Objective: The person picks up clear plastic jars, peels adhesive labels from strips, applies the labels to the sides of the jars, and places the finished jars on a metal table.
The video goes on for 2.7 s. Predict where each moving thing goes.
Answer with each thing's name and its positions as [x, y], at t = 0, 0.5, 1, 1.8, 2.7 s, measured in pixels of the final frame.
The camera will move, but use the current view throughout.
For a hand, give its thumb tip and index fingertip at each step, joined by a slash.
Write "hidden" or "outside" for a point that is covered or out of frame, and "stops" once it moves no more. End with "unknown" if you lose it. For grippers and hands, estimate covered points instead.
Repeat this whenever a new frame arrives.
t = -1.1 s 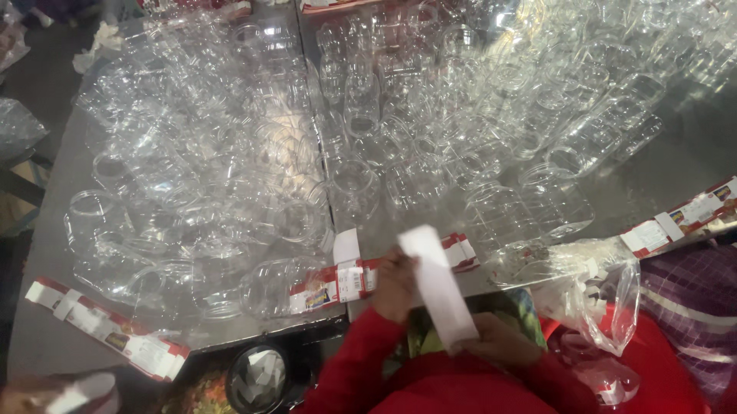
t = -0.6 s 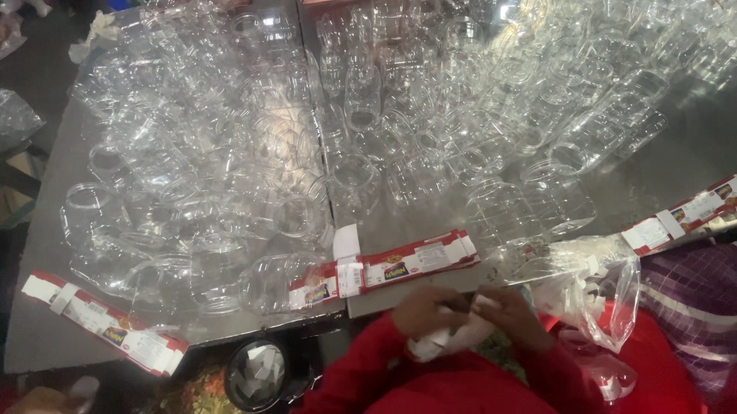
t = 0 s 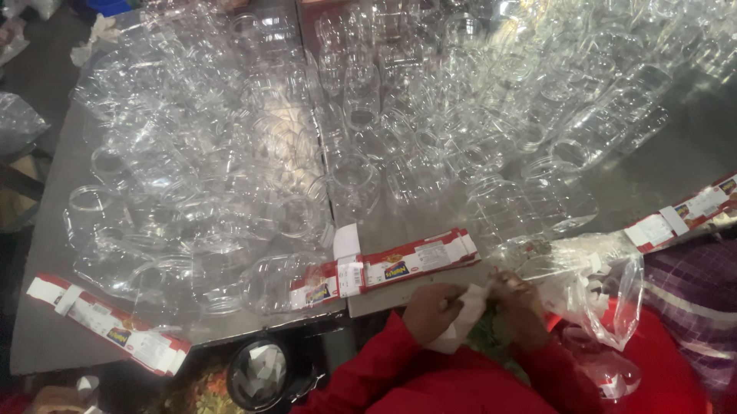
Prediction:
red and white adhesive label: [462, 319] [462, 310] [513, 327] [557, 302] [453, 331]
clear plastic jar: [354, 187] [354, 187] [354, 187] [437, 304] [449, 312]
left hand: [459, 304]/[464, 289] [453, 302]/[457, 284] [489, 292]/[500, 267] [429, 257]/[427, 247] [432, 336]/[418, 319]
right hand: [491, 293]/[489, 290] [596, 277]/[594, 272] [521, 333]/[513, 302] [570, 295]/[567, 294] [479, 315]/[480, 310]

